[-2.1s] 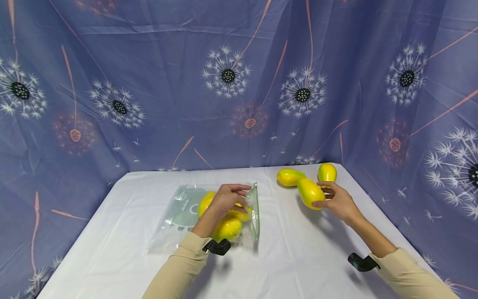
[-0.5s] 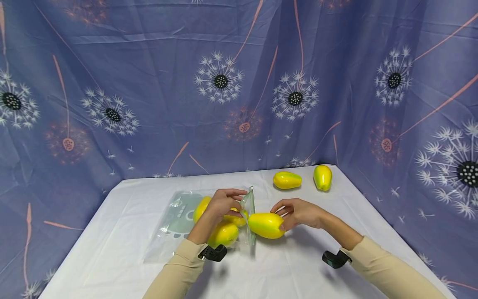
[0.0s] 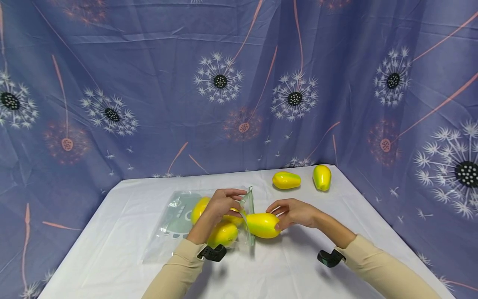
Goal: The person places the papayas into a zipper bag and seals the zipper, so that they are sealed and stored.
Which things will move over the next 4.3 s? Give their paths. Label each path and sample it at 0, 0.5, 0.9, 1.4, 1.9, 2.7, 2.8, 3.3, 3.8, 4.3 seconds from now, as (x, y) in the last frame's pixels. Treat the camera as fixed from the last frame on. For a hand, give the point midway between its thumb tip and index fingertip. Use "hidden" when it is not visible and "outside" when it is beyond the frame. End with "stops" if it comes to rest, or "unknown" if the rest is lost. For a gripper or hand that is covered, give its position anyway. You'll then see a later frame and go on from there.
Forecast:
yellow papaya: (263, 225) (256, 222) (253, 222) (249, 222) (246, 221) (240, 223) (240, 224) (236, 226) stops
yellow papaya: (232, 217) (228, 215) (226, 215) (223, 213) (221, 210) (215, 205) (215, 204) (213, 200) stops
right hand: (272, 223) (264, 220) (261, 220) (260, 219) (256, 217) (253, 221) (253, 221) (251, 227) (252, 227) (267, 207)

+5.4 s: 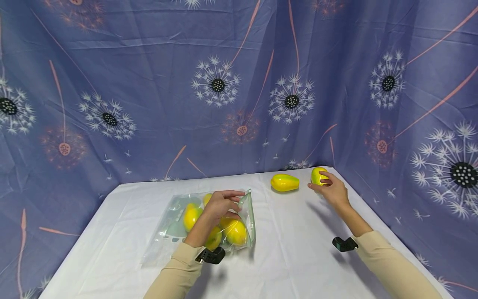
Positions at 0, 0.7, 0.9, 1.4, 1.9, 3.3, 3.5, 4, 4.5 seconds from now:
yellow papaya: (320, 179) (320, 179) (320, 179) (320, 179) (319, 179) (314, 175) (310, 175) (294, 181) (277, 194)
right hand: (316, 178) (328, 173) (327, 174) (325, 179) (325, 181) (320, 176) (316, 176) (300, 182) (285, 194)

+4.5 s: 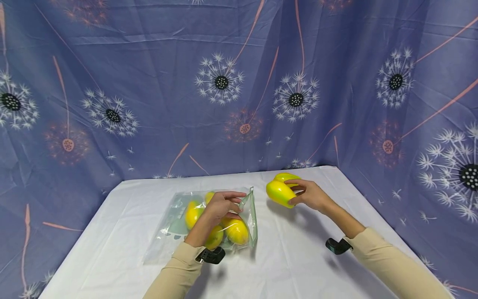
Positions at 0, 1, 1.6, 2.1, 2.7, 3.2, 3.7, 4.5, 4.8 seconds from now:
yellow papaya: (236, 230) (236, 230) (230, 232) (223, 234) (217, 235) (217, 234) (213, 236) hidden hidden
yellow papaya: (281, 194) (264, 219) (262, 225) (255, 228) (247, 231) (246, 232) (240, 234) (232, 235) (232, 234)
yellow papaya: (213, 238) (213, 238) (204, 238) (189, 237) (182, 236) (181, 236) (177, 236) (173, 233) (173, 233)
right hand: (288, 194) (272, 217) (269, 223) (261, 226) (259, 230) (259, 230) (256, 232) stops

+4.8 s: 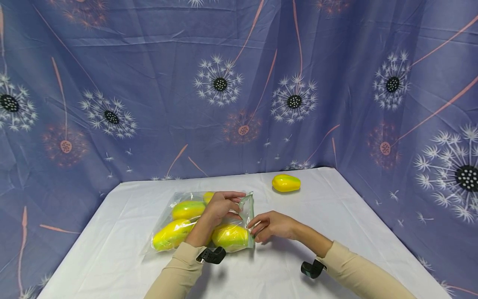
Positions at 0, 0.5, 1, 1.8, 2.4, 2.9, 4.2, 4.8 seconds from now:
yellow papaya: (286, 184) (286, 184) (286, 184) (286, 184) (286, 183) (285, 183) (278, 185) (270, 194)
right hand: (253, 236) (269, 204) (290, 180) (296, 175) (292, 180) (293, 183) (286, 184) (278, 193)

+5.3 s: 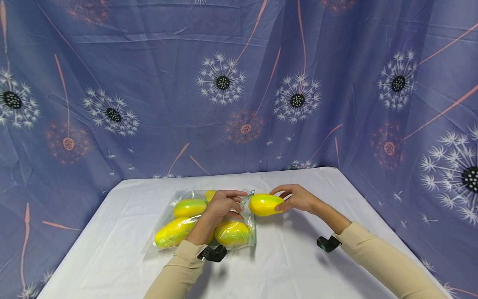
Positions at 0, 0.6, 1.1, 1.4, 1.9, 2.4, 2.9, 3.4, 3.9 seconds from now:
yellow papaya: (266, 204) (259, 213) (254, 213) (250, 214) (247, 215) (245, 215) (242, 216) (238, 217) (236, 217)
right hand: (273, 203) (263, 211) (257, 212) (254, 214) (255, 214) (257, 217) (256, 217) (253, 219) (251, 220)

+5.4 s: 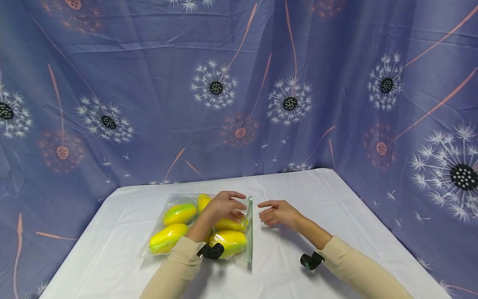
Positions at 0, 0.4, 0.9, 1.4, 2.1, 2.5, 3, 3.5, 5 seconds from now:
left hand: (245, 204) (245, 193) (249, 194) (247, 195) (246, 194) (246, 194) (245, 192) (243, 190) (237, 183)
right hand: (260, 213) (261, 209) (258, 205) (257, 203) (250, 198) (248, 197) (247, 196) (247, 202) (246, 229)

